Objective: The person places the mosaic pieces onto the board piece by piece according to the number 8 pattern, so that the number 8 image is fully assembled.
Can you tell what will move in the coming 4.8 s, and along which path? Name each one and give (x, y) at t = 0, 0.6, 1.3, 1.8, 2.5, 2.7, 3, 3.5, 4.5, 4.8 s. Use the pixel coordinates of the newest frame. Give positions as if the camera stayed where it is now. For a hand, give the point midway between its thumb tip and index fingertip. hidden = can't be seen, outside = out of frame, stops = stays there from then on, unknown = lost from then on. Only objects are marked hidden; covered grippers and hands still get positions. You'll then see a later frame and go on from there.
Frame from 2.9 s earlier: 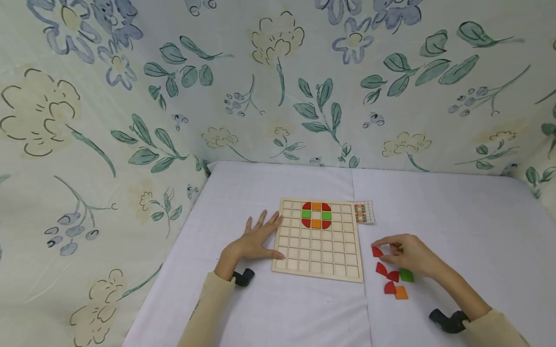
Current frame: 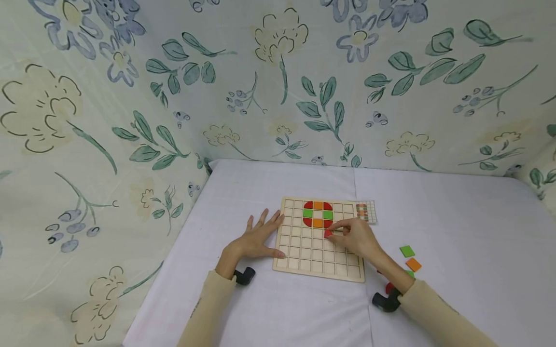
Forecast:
orange square tile: (414, 265) (414, 265) (414, 265) (414, 265) (413, 264) (412, 264) (408, 262) (408, 261) (384, 245) (364, 237)
right hand: (333, 235) (340, 235) (393, 243) (423, 259) (422, 265) (420, 265) (419, 264) (420, 265) (393, 250) (372, 242)

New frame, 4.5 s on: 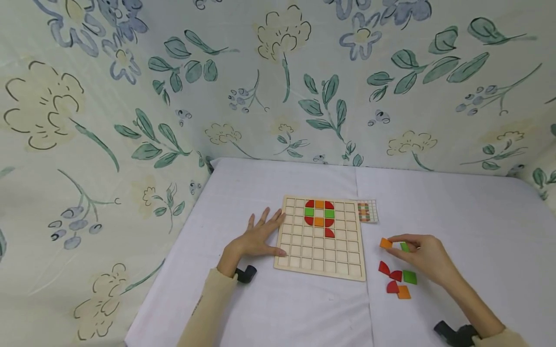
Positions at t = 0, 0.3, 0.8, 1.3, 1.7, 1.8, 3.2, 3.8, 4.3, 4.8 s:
orange square tile: (386, 244) (366, 236) (332, 232) (320, 231) stops
right hand: (395, 250) (374, 241) (339, 234) (325, 234) (324, 234) (324, 234) (324, 234) (324, 235) (364, 229) (412, 245)

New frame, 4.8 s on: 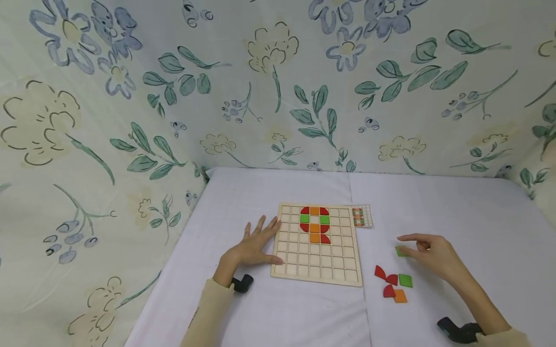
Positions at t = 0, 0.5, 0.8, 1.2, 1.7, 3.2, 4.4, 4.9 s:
green square tile: (401, 252) (402, 250) (400, 250) (400, 249) (396, 248) (354, 242) (328, 249) (326, 249)
right hand: (405, 248) (411, 253) (411, 254) (411, 254) (408, 252) (363, 244) (337, 251) (335, 251)

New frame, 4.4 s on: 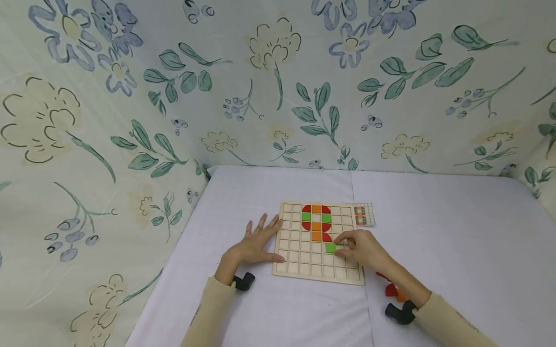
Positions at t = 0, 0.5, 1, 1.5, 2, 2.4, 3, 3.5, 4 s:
red quarter-circle tile: (382, 272) (382, 272) (382, 272) (382, 272) (379, 267) (377, 265) (376, 262) (348, 257) (332, 258)
right hand: (339, 250) (337, 250) (358, 249) (386, 266) (386, 271) (381, 269) (379, 264) (350, 260) (334, 261)

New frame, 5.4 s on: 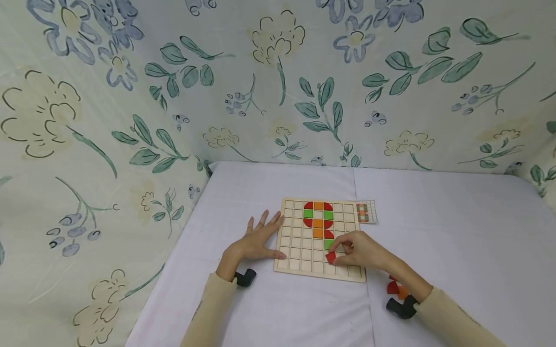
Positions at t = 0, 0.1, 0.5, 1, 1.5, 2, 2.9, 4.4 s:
orange square tile: (403, 293) (403, 293) (403, 293) (403, 293) (403, 293) (403, 293) (403, 293) (378, 264)
right hand: (336, 260) (335, 260) (336, 258) (340, 249) (356, 248) (395, 261) (414, 281) (384, 267)

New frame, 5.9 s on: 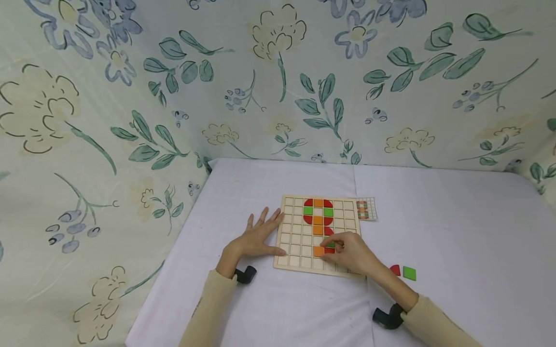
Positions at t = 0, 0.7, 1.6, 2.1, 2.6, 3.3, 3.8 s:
red quarter-circle tile: (392, 283) (392, 283) (392, 283) (390, 280) (388, 278) (353, 255) (323, 249)
right hand: (326, 255) (325, 253) (396, 279) (396, 287) (395, 283) (360, 261) (330, 254)

